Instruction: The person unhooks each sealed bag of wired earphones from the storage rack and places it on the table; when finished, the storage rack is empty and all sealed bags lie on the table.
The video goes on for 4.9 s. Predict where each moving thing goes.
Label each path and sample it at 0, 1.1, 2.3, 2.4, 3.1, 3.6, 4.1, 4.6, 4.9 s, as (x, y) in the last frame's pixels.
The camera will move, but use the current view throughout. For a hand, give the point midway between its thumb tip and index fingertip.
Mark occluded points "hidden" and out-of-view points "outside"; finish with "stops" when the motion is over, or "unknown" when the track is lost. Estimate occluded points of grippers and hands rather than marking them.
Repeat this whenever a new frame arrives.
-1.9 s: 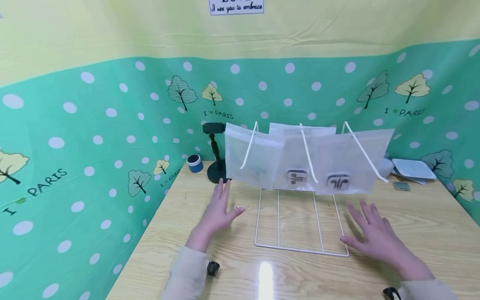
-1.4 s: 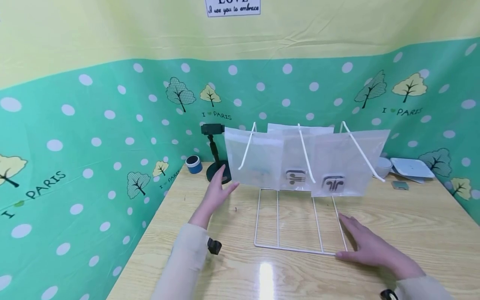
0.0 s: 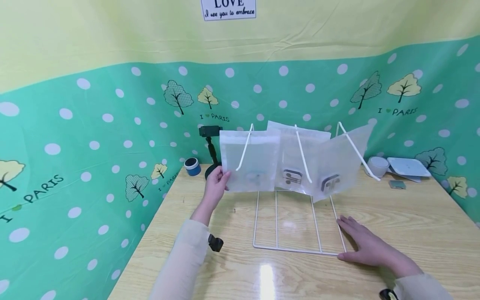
white sealed bag with light blue earphones: (250, 162) (248, 170) (241, 197) (241, 198) (217, 196) (177, 187) (171, 189) (208, 210) (219, 216)
left hand: (227, 173) (219, 174) (208, 205) (207, 207) (183, 208) (147, 206) (144, 208) (177, 214) (190, 215)

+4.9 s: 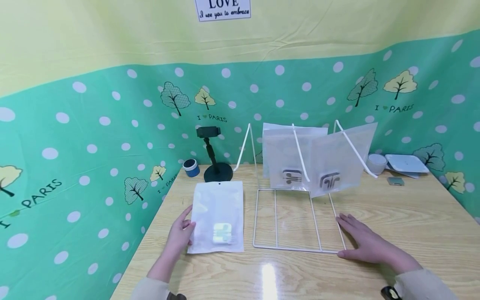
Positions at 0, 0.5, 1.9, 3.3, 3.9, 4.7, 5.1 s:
white sealed bag with light blue earphones: (217, 217) (229, 220) (224, 215) stops
white sealed bag with dark earphones: (289, 159) (289, 159) (289, 159) (292, 159) (292, 161) (298, 180) (299, 192)
left hand: (189, 216) (201, 218) (239, 193) (273, 166) (270, 168) (267, 177) (267, 188)

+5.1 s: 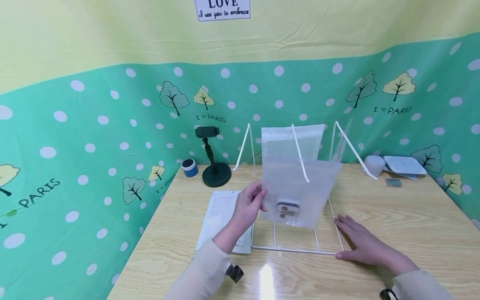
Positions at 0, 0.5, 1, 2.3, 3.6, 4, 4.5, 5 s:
white sealed bag with dark earphones: (298, 193) (303, 208) (299, 211) (176, 192) (179, 220) stops
left hand: (266, 189) (267, 202) (261, 203) (148, 192) (154, 213) (157, 212) (157, 211) (209, 211)

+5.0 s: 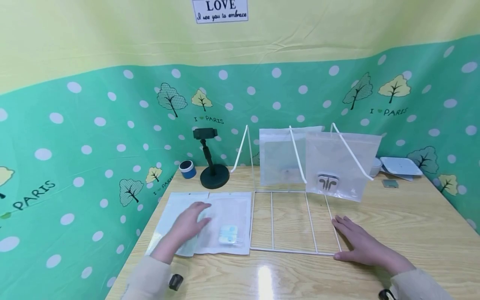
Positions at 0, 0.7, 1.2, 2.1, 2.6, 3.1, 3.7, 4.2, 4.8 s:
white sealed bag with dark earphones: (341, 166) (341, 166) (341, 166) (341, 166) (341, 166) (341, 166) (340, 166) (347, 176) (355, 194)
left hand: (207, 213) (257, 236) (257, 238) (256, 232) stops

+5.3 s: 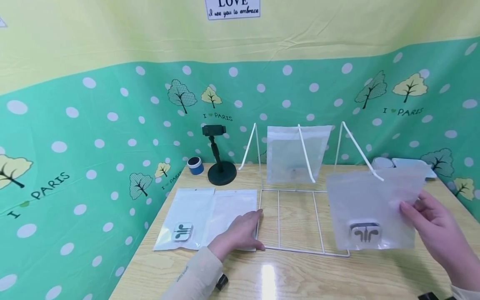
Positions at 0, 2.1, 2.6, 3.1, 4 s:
white sealed bag with dark earphones: (373, 209) hidden hidden (362, 227) (362, 227)

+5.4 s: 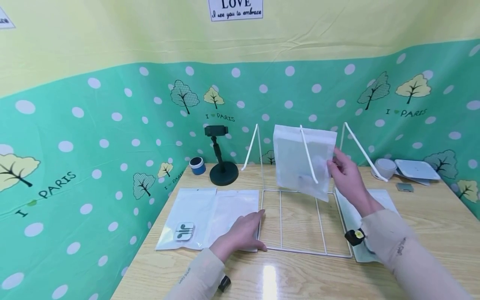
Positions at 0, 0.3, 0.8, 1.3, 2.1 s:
white sealed bag with pale earphones: (304, 162) (305, 172) (308, 187) (315, 202) (326, 218)
right hand: (328, 153) (330, 158) (336, 172) (345, 187) (363, 205)

